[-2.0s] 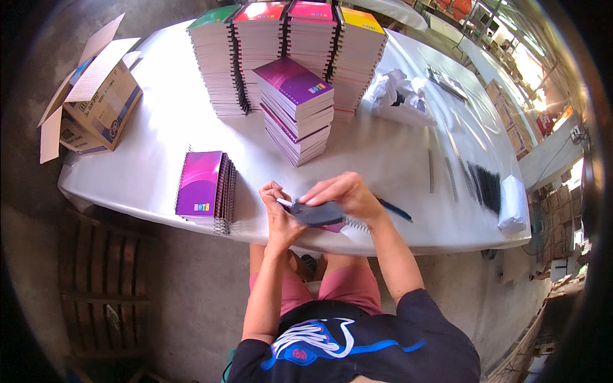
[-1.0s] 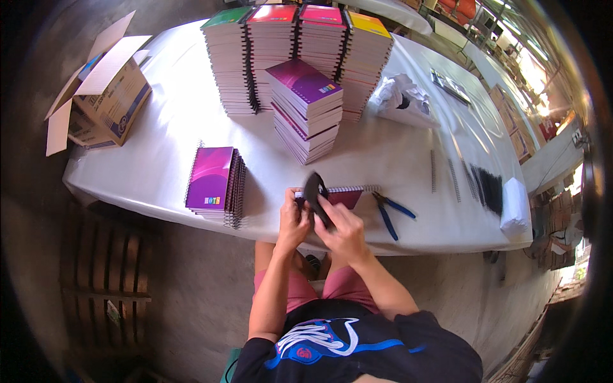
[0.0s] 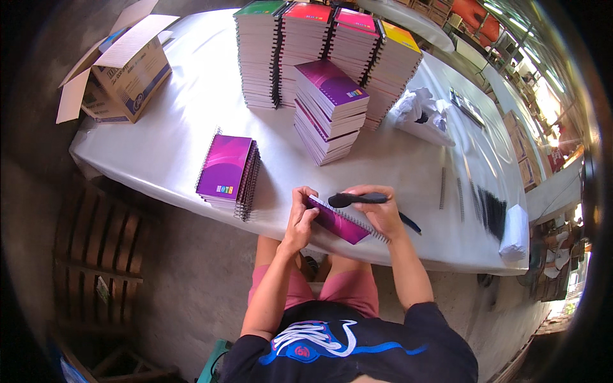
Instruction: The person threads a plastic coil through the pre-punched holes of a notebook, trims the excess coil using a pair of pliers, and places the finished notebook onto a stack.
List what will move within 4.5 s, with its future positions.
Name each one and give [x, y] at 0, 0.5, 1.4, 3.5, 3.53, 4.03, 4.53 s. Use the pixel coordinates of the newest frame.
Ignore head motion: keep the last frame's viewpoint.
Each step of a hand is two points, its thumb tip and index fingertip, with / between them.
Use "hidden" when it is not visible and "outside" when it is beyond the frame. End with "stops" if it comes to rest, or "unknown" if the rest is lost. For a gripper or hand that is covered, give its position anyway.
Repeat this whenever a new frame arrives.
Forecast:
black rubber pad: [356, 199] [376, 177] [398, 176] stops
blue-handled pliers: [409, 222] [409, 222] [349, 231] [395, 227] stops
purple notebook: [336, 221] [335, 224] [337, 189] [224, 166] stops
purple notebook: [331, 82] [331, 82] [331, 82] [331, 82] [331, 82] [342, 75] [337, 164]
black spiral coil: [349, 218] [341, 220] [341, 188] [205, 160] stops
left hand: [314, 210]/[311, 194] [318, 206]/[313, 197] [328, 213]/[320, 195] [181, 201]/[184, 183] [174, 208]/[176, 190] [248, 199]/[217, 175] [319, 165]/[324, 156]
right hand: [347, 208]/[341, 197] [383, 191]/[383, 175] [339, 248]/[340, 222] [254, 117]/[261, 98] [272, 103]/[283, 80] [348, 83]/[364, 78] [402, 161]/[410, 143]

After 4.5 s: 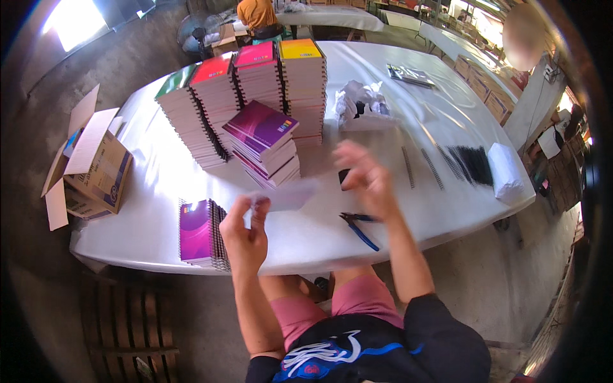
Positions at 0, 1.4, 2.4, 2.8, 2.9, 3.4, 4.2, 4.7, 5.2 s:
black rubber pad: [345, 178] [345, 178] [308, 230] [305, 230] [331, 236] [291, 234] [362, 180] stops
blue-handled pliers: [357, 226] [357, 226] [357, 226] [357, 226] [357, 226] [357, 226] [357, 226] [303, 244] [302, 265]
purple notebook: [283, 196] [299, 235] [299, 242] [297, 241] [298, 238] [304, 240] [300, 232] [285, 213] [280, 216]
black spiral coil: [408, 167] [329, 229] [342, 246] [334, 249] [339, 247] [327, 242] [301, 222] [286, 213] [287, 213]
left hand: [265, 203]/[266, 195] [322, 235]/[300, 226] [321, 245]/[291, 238] [320, 247]/[286, 234] [319, 246]/[285, 232] [314, 243]/[271, 222] [287, 229]/[278, 229] [285, 234]/[272, 225] [283, 237]/[273, 232]
right hand: [344, 167]/[350, 145] [326, 230]/[322, 220] [339, 230]/[327, 225] [334, 230]/[319, 229] [333, 232]/[319, 233] [315, 220]/[301, 216] [377, 207]/[379, 186] [316, 259]/[307, 237] [315, 259]/[302, 245]

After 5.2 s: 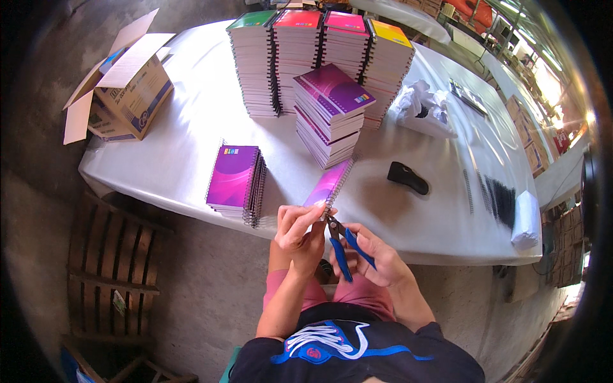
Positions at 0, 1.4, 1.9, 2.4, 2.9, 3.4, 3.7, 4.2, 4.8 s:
black rubber pad: [408, 178] [408, 178] [408, 178] [408, 178] [408, 178] [408, 178] [408, 178] [408, 178] [392, 227]
blue-handled pliers: [344, 242] [412, 214] stops
purple notebook: [326, 187] [236, 174] [229, 175] stops
purple notebook: [333, 91] [333, 91] [333, 91] [337, 94] [333, 209] [325, 212] [324, 211] [328, 213] [334, 223]
black spiral coil: [338, 186] [216, 164] [211, 171] stops
black spiral coil: [468, 191] [468, 191] [468, 191] [468, 191] [463, 181] [387, 205] [368, 213] [365, 224] [376, 240]
left hand: [322, 209]/[317, 200] [202, 192]/[207, 179] [177, 223]/[177, 205] [298, 151]/[283, 132] [327, 210]/[329, 202] [352, 218]/[331, 208] [354, 216]/[333, 205] [354, 225]/[330, 208] [355, 234]/[330, 217]
right hand: [351, 240]/[339, 222] [244, 144]/[244, 143] [315, 82]/[332, 66] [341, 108]/[354, 98] [459, 185]/[470, 178] [385, 210]/[381, 198] [368, 215]/[363, 208] [365, 222]/[359, 211] [393, 214]/[388, 212]

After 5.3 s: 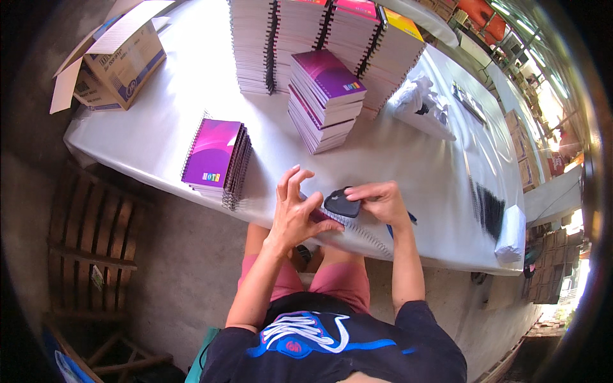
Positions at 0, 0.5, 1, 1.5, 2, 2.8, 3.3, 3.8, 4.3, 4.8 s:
black rubber pad: [343, 203] [355, 207] [304, 203] [400, 167] stops
blue-handled pliers: [410, 218] [410, 218] [410, 218] [388, 212] [340, 220] [379, 212] [391, 212] stops
purple notebook: [321, 215] [321, 210] [322, 216] [320, 205] [317, 179] [287, 180] [210, 185] [218, 149] stops
purple notebook: [329, 76] [329, 76] [329, 76] [329, 76] [329, 76] [329, 76] [329, 76] [329, 76] [329, 76] [343, 65]
black spiral coil: [365, 236] [348, 218] [341, 216] [328, 195] [323, 175] [279, 165] [206, 215] [197, 144] stops
left hand: [339, 228]/[316, 205] [332, 217]/[299, 180] [332, 213]/[294, 180] [307, 194]/[302, 189] [304, 194]/[298, 176] [254, 194]/[224, 177] [162, 211]/[133, 195] [194, 169]/[195, 156] [181, 179]/[182, 162] [218, 197]/[179, 171]
right hand: [361, 213]/[354, 207] [348, 205]/[336, 196] [332, 194]/[317, 186] [390, 220]/[405, 200] [332, 238]/[337, 208] [369, 223]/[380, 203] [228, 181]/[215, 135] [232, 134]/[245, 104] [239, 124]/[247, 96] [360, 78]/[370, 75]

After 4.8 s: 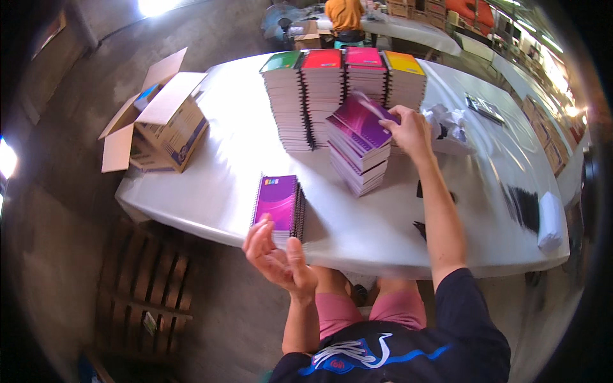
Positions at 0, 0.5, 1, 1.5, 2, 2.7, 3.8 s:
black rubber pad: [423, 190] [423, 190] [423, 190] [423, 190] [423, 190] [430, 189] [402, 235]
purple notebook: [366, 115] [353, 235] [352, 245] [355, 240] [358, 239] [362, 244] [364, 240]
black spiral coil: hidden hidden [486, 189] [397, 238] [398, 247] [405, 246] [403, 250]
left hand: [290, 237]/[256, 221] [345, 235]/[349, 226] [374, 245]/[355, 237] [382, 244]/[367, 238] [384, 243]/[369, 235] [385, 251]/[364, 237] [382, 248]/[352, 229]
right hand: [382, 123]/[389, 118] [482, 201]/[492, 188] [485, 196]/[488, 186] [400, 240]/[395, 231] [398, 243]/[387, 235] [434, 197]/[429, 181] [388, 239]/[379, 230]

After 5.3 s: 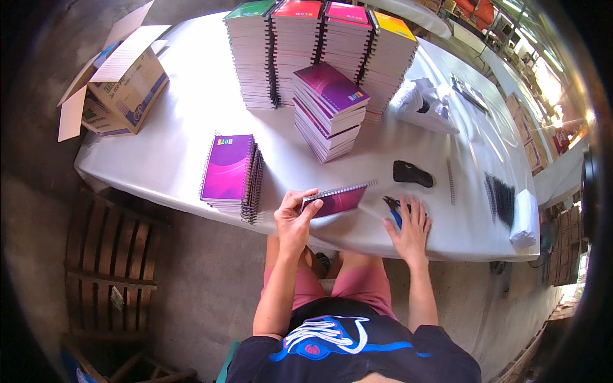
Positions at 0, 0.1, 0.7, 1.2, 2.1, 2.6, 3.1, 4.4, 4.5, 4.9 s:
blue-handled pliers: [394, 210] [392, 213] [349, 232] [383, 205] [389, 206] stops
purple notebook: [336, 200] [335, 192] [333, 184] [291, 192] [227, 166] stops
purple notebook: [330, 87] [330, 87] [330, 87] [330, 87] [330, 87] [328, 89] [314, 158] [314, 206] stops
black spiral coil: [342, 189] [342, 187] [343, 183] [282, 181] [207, 160] stops
black spiral coil: [451, 182] [451, 182] [451, 182] [451, 182] [451, 182] [451, 182] [451, 182] [360, 209] [360, 210] [361, 219]
left hand: [319, 202]/[315, 191] [324, 203]/[318, 188] [323, 209]/[325, 193] [257, 210]/[219, 197] [200, 186]/[207, 177] [172, 217]/[172, 205] [309, 168]/[303, 156] [347, 215]/[322, 205] [347, 216]/[323, 205] [346, 221]/[325, 204]
right hand: [394, 218]/[403, 197] [387, 222]/[394, 201] [345, 242]/[337, 218] [377, 214]/[384, 194] [239, 134]/[236, 129] [336, 82]/[354, 71] [342, 174]/[356, 156] [357, 214]/[355, 204] [358, 215]/[354, 206] [355, 217]/[348, 204]

